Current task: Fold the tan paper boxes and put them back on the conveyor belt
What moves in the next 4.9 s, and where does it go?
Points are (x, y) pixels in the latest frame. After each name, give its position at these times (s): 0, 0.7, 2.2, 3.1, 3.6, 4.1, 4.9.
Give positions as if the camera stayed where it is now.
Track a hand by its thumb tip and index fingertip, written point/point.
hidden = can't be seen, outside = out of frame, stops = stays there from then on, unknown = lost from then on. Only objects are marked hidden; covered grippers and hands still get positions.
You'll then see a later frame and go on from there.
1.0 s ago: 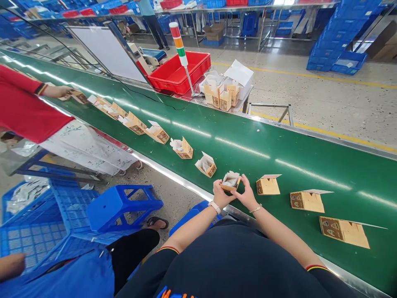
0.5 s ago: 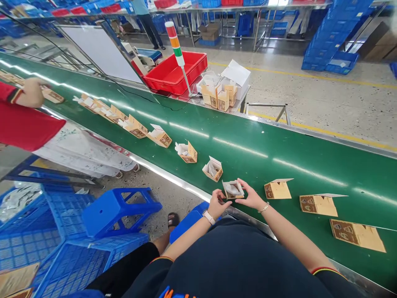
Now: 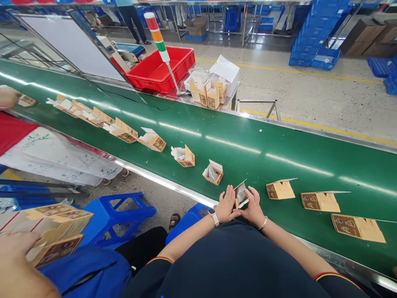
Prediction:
tan paper box: (241, 196) (267, 203) (344, 218) stops
tan paper box: (213, 172) (213, 172) (261, 190) (293, 201) stops
tan paper box: (184, 156) (184, 156) (184, 156) (184, 156) (239, 181) (246, 184) (274, 194)
tan paper box: (153, 141) (153, 141) (153, 141) (153, 141) (153, 141) (153, 141) (214, 157)
left hand: (239, 212)/(235, 189) (250, 203)/(249, 203) (247, 197)/(250, 189) (232, 191)/(222, 181) (235, 192)/(232, 186) (248, 186)/(242, 181) (215, 172)/(215, 171)
right hand: (234, 208)/(243, 191) (255, 199)/(258, 206) (250, 202)/(250, 192) (239, 213)/(239, 202) (233, 191)/(234, 182) (246, 184)/(252, 180) (213, 172)/(214, 165)

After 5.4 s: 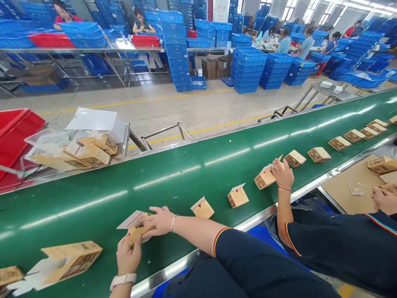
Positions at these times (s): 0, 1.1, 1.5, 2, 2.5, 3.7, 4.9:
tan paper box: (136, 228) (164, 201) (164, 201) (164, 201) hidden hidden hidden
tan paper box: (65, 262) (61, 238) (78, 228) (96, 228) (23, 248) stops
tan paper box: (10, 276) (10, 276) (10, 276) (10, 276) (23, 248) (178, 196) (178, 196)
right hand: (140, 239)/(139, 235) (124, 248)/(121, 232) (131, 218)/(139, 211) (136, 209)/(147, 198) (99, 251)/(89, 236) (107, 232)/(113, 218) (109, 237)/(120, 211)

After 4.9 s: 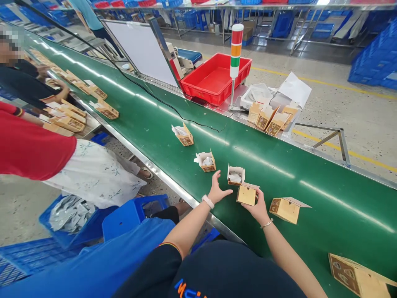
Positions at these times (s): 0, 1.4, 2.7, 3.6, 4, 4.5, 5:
tan paper box: (247, 195) outside stops
tan paper box: (206, 161) (254, 203) (350, 252) stops
tan paper box: (183, 134) (183, 134) (248, 198) (271, 217) (286, 229) stops
tan paper box: hidden (196, 144) (196, 144) (196, 144) (241, 192) (247, 207) (247, 210)
left hand: (233, 191)/(223, 173) (244, 217)/(248, 209) (249, 205)/(236, 187) (246, 209)/(240, 207) (238, 203)/(235, 182) (244, 224)/(250, 199) (244, 221)/(243, 198)
right hand: (242, 202)/(254, 189) (249, 217)/(251, 205) (249, 220)/(253, 206) (259, 217)/(266, 214) (230, 217)/(234, 201) (244, 217)/(240, 214) (254, 224)/(248, 215)

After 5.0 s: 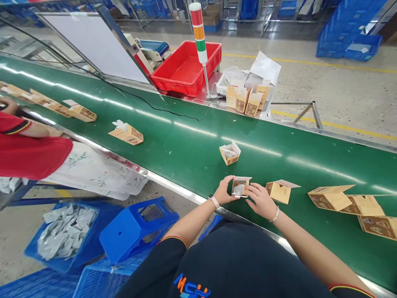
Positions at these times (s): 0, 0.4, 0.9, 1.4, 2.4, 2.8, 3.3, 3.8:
tan paper box: (280, 192) (280, 192) (280, 192) (280, 192) (280, 192) (342, 222) (338, 211) outside
tan paper box: (240, 187) (247, 190) (255, 195) (306, 200) (306, 200) (306, 200) (299, 203) outside
tan paper box: (230, 153) (230, 153) (230, 153) (256, 164) (278, 169) (294, 177) (332, 220) outside
left hand: (239, 198)/(235, 178) (243, 194)/(243, 191) (246, 189)/(240, 182) (251, 177)/(250, 162) (261, 175)/(256, 168) (269, 191)/(272, 169) (292, 216)/(288, 193) unknown
right hand: (248, 197)/(241, 191) (250, 194)/(251, 195) (249, 200)/(260, 193) (248, 179)/(255, 166) (268, 184)/(280, 180) (313, 222)/(347, 232) (316, 218)/(332, 208) outside

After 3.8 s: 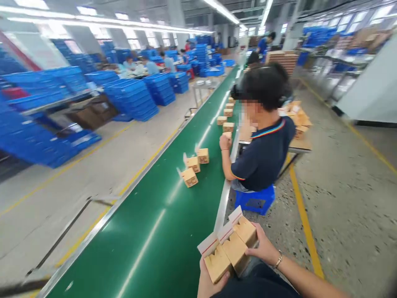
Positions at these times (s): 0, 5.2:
right hand: (243, 252)/(245, 224) (191, 242)/(196, 240)

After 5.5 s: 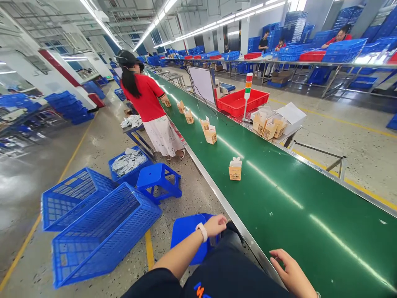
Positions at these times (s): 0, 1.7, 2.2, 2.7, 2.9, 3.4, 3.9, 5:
tan paper box: (235, 169) (269, 187) (271, 169) (274, 140) (274, 140) (274, 140) (274, 140) hidden
tan paper box: (210, 135) (210, 135) (210, 135) (210, 135) (231, 147) (231, 146) (236, 153) hidden
tan paper box: (205, 124) (205, 124) (205, 124) (205, 124) (205, 124) (205, 124) (205, 124) (241, 154)
left hand: (224, 227)/(227, 222) (263, 210)/(267, 203) (256, 204)/(261, 200) (222, 164)/(219, 151) (225, 168)/(228, 160) (229, 169)/(232, 170) (235, 169)/(232, 166) (247, 178)/(240, 166)

